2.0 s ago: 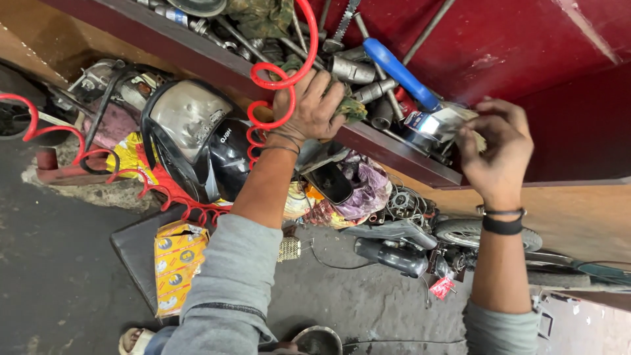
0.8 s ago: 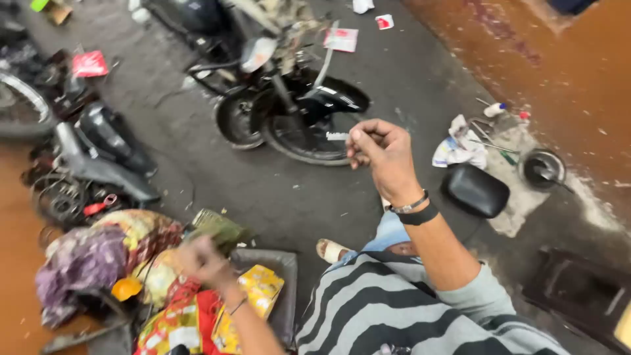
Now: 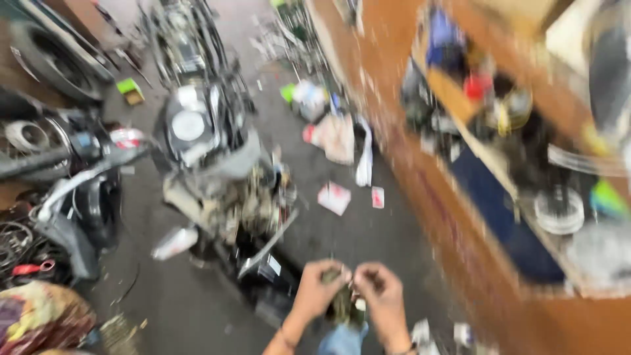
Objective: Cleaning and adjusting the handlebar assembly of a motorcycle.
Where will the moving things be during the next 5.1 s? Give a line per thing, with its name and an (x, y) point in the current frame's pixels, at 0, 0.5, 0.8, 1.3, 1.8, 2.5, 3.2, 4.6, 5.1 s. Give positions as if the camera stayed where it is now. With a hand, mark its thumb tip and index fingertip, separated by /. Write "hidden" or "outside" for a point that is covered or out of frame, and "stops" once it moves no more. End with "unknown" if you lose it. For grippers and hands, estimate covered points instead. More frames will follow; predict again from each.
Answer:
olive green camouflage rag: (344, 304) (401, 106) (406, 72) (380, 56) (357, 45) (379, 28) outside hidden hidden
small silver cutter blade: (364, 267) (434, 88) hidden hidden hidden outside outside hidden hidden
left hand: (349, 275)/(345, 271) (399, 74)/(394, 77) (389, 53)/(390, 56) (354, 29)/(357, 30) (341, 26)/(339, 31) outside outside outside outside
right hand: (358, 276)/(357, 273) (439, 97)/(440, 93) (464, 83)/(466, 74) (446, 68)/(447, 60) outside outside outside outside outside

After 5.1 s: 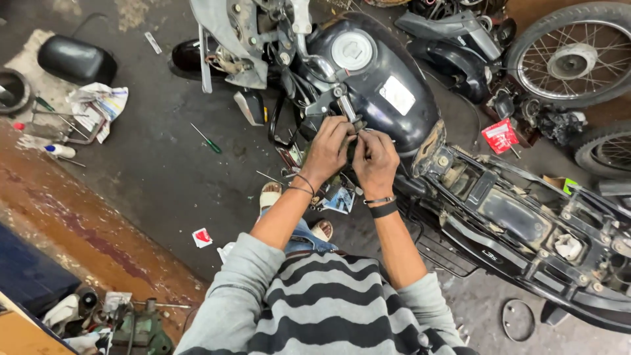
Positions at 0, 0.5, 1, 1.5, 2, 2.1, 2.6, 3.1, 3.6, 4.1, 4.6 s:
small silver cutter blade: hidden (364, 140) (359, 132) (359, 135) (362, 137) (362, 135) (358, 136) (354, 133) (356, 134) (356, 131) (358, 138)

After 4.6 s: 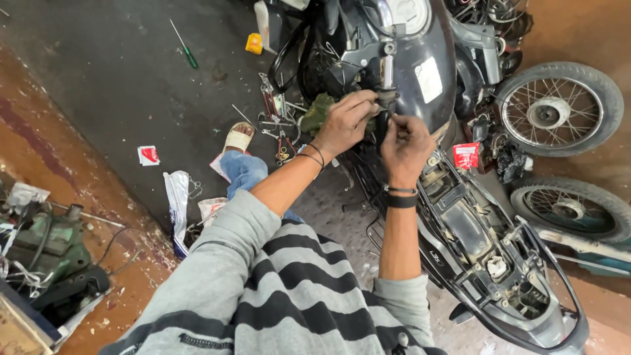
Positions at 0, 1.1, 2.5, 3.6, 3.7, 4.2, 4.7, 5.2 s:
small silver cutter blade: (390, 115) (391, 115) (398, 118) (386, 110) (389, 108) (389, 112) (387, 135) (392, 116)
right hand: (394, 119)/(398, 118) (393, 118)/(396, 119) (397, 127)/(399, 126) (392, 111)/(395, 106) (392, 111)/(394, 106) (394, 116)/(397, 115) (389, 136)/(391, 133) (392, 120)/(396, 118)

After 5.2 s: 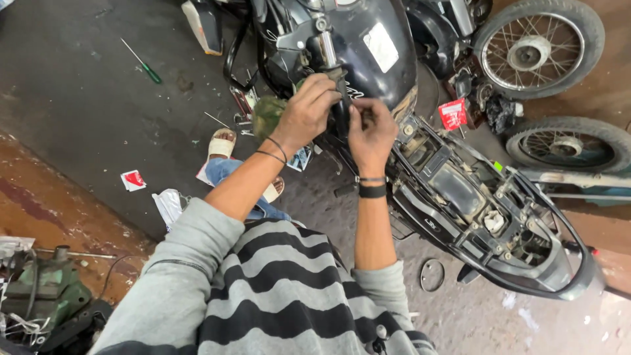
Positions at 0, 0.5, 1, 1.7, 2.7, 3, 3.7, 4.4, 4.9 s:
olive green camouflage rag: (268, 115) (276, 101) (264, 107) (265, 108) (269, 102) (277, 103) (277, 101) (278, 92) (273, 104)
small silver cutter blade: (351, 103) (345, 97) (347, 103) (346, 100) (358, 113) (352, 101) (357, 113) (360, 135) (356, 112)
left hand: (330, 102)/(335, 92) (336, 101)/(333, 96) (337, 122)/(337, 100) (336, 118)/(336, 98) (334, 121)/(342, 94) (337, 120)/(343, 95) (339, 122)/(345, 98) (338, 123)/(344, 96) (332, 125)/(342, 95)
right hand: (352, 106)/(356, 103) (351, 104)/(353, 99) (352, 106)/(354, 104) (351, 104)/(354, 101) (358, 117)/(360, 115) (356, 102)/(359, 99) (360, 116)/(361, 114) (365, 138)/(366, 136) (359, 115)/(362, 112)

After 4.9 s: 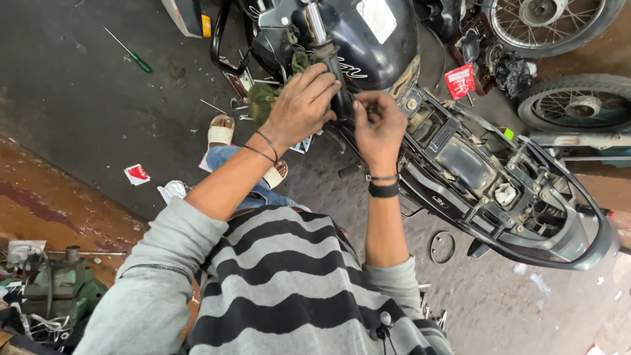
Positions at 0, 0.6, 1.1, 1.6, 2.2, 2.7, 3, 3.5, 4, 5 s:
olive green camouflage rag: (265, 98) (274, 89) (266, 91) (254, 92) (264, 97) (268, 95) (271, 97) (266, 105) (287, 114) (304, 122)
small silver cutter blade: (354, 99) (344, 89) (351, 104) (363, 118) (348, 98) (356, 106) (368, 121) (351, 111) hidden hidden
left hand: (329, 115)/(337, 82) (331, 113)/(337, 89) (333, 116)/(337, 88) (332, 119)/(336, 79) (332, 119)/(335, 97) (335, 119)/(332, 103) (338, 124)/(333, 105) (343, 128)/(342, 102) (344, 133)/(334, 117) (357, 142)/(336, 137)
right hand: (358, 101)/(360, 98) (349, 92)/(350, 88) (357, 106)/(357, 104) (365, 120)/(366, 118) (355, 100)/(356, 94) (362, 110)/(362, 106) (370, 123)/(372, 119) (355, 114)/(357, 109) (355, 127)/(354, 122) (377, 169)/(380, 168)

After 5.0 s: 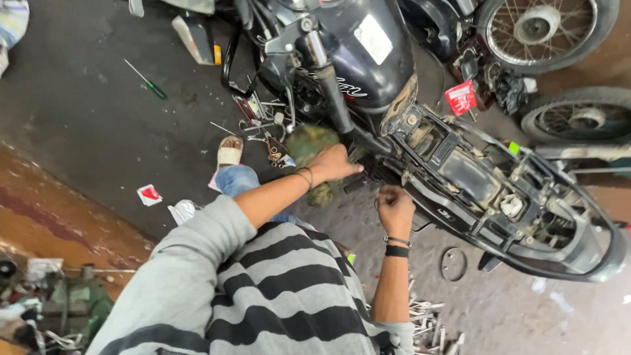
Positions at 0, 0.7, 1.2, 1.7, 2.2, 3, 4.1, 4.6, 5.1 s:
olive green camouflage rag: (313, 153) (320, 193) (346, 180) (371, 131) (348, 130) (286, 103) (334, 110) (317, 131) (319, 138)
left hand: (363, 169)/(343, 165) (332, 163)/(331, 162) (333, 141)/(334, 129) (359, 78)/(355, 65) (364, 70)/(357, 86) (321, 19)/(321, 40) (342, 64)/(347, 53) (326, 53)/(316, 60) (332, 74)/(326, 82)
right hand: (384, 192)/(386, 190) (371, 203)/(370, 199) (370, 175)/(362, 163) (340, 138)/(364, 93) (337, 115)/(362, 108) (313, 79)/(323, 85) (332, 116)/(347, 90) (302, 109)/(288, 97) (307, 121)/(311, 88)

